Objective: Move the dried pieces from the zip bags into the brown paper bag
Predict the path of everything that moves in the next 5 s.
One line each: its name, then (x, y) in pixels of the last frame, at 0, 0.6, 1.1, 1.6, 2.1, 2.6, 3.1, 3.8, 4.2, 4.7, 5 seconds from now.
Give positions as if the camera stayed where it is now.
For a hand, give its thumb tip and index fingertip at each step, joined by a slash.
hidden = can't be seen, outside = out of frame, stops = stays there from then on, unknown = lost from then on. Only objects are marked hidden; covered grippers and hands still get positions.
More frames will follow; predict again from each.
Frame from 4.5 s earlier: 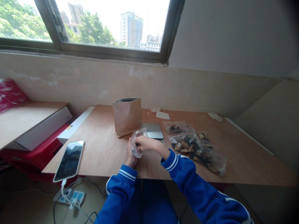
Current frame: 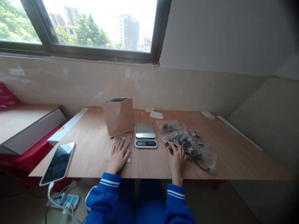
second clear zip bag with red seal: (176, 144) (169, 142) (141, 147) (132, 144) (134, 144) (147, 145) (133, 144) (127, 139) (124, 140) (124, 137) (124, 137)
left hand: (129, 151)/(129, 143) (146, 154)/(142, 137) (142, 149)/(140, 154) (137, 146)/(140, 150) (138, 148)/(141, 154) (133, 146)/(136, 155) (123, 139)/(134, 139) (121, 137)/(125, 135) (123, 138)/(125, 135) (118, 135)/(124, 134) (123, 137)/(125, 134)
right hand: (170, 148)/(169, 143) (183, 145)/(184, 145) (159, 142)/(161, 139) (141, 148)/(138, 151) (139, 149)/(137, 153) (164, 143)/(162, 146) (146, 144)/(148, 140) (123, 140)/(121, 135) (121, 140)/(120, 136) (123, 135)/(120, 130) (123, 134)/(119, 131)

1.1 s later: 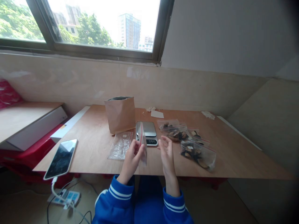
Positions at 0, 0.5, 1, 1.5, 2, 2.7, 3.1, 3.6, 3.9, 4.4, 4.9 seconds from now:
second clear zip bag with red seal: (143, 143) (134, 141) (136, 141) (149, 142) (135, 141) (129, 137) (126, 137) (125, 135) stops
left hand: (144, 146)/(141, 151) (138, 143)/(141, 147) (140, 144)/(142, 151) (134, 142)/(138, 152) (125, 136)/(135, 137) (122, 134)/(126, 133) (124, 135)/(126, 133) (120, 132)/(125, 131) (124, 134)/(126, 132) (125, 136)/(124, 135) (124, 135)/(124, 132)
right hand: (160, 140)/(162, 137) (142, 145)/(139, 147) (141, 146)/(139, 150) (165, 140)/(163, 144) (147, 141)/(150, 137) (125, 138)/(123, 132) (123, 138)/(121, 134) (125, 133)/(122, 128) (125, 131)/(121, 128) (121, 138)/(119, 134) (122, 138)/(121, 133)

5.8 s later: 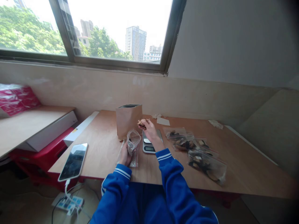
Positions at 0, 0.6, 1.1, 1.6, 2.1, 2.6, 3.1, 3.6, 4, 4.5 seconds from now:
second clear zip bag with red seal: (133, 141) (134, 142) (134, 141) (133, 141) (134, 143) (138, 145) (138, 147) (139, 147) (137, 145) (137, 145)
bunch of brown dried pieces: (142, 124) (132, 102) hidden hidden hidden hidden hidden hidden hidden hidden
bunch of tan and black dried pieces: hidden hidden hidden hidden hidden (139, 148) (138, 152) (139, 152) (142, 148) (144, 142)
right hand: (142, 120)/(143, 122) (129, 102)/(129, 102) (129, 106)/(130, 109) (129, 109)/(128, 111) (136, 143)/(132, 143) (135, 148)/(135, 147) (132, 155)/(133, 146) (135, 152)/(134, 147) (139, 148)/(136, 143) (143, 144)/(144, 138)

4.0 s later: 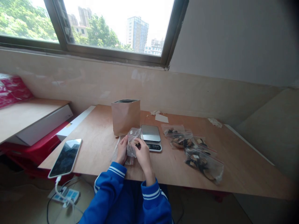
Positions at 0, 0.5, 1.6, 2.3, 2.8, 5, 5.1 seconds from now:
bunch of tan and black dried pieces: (138, 145) (141, 139) (126, 99) hidden hidden hidden hidden
right hand: (135, 145)/(133, 140) (140, 141)/(140, 135) (125, 101)/(122, 96) (121, 105)/(118, 105) (124, 103)/(122, 103) (130, 153)/(127, 148) (130, 152)/(127, 148)

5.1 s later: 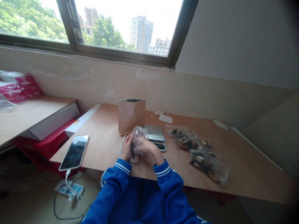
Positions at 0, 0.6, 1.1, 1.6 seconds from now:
dark dried piece: (133, 146) (139, 137) (143, 115) (132, 99)
right hand: (135, 150)/(132, 146) (138, 137)/(136, 135) (143, 116)/(147, 118) (135, 99)/(136, 99)

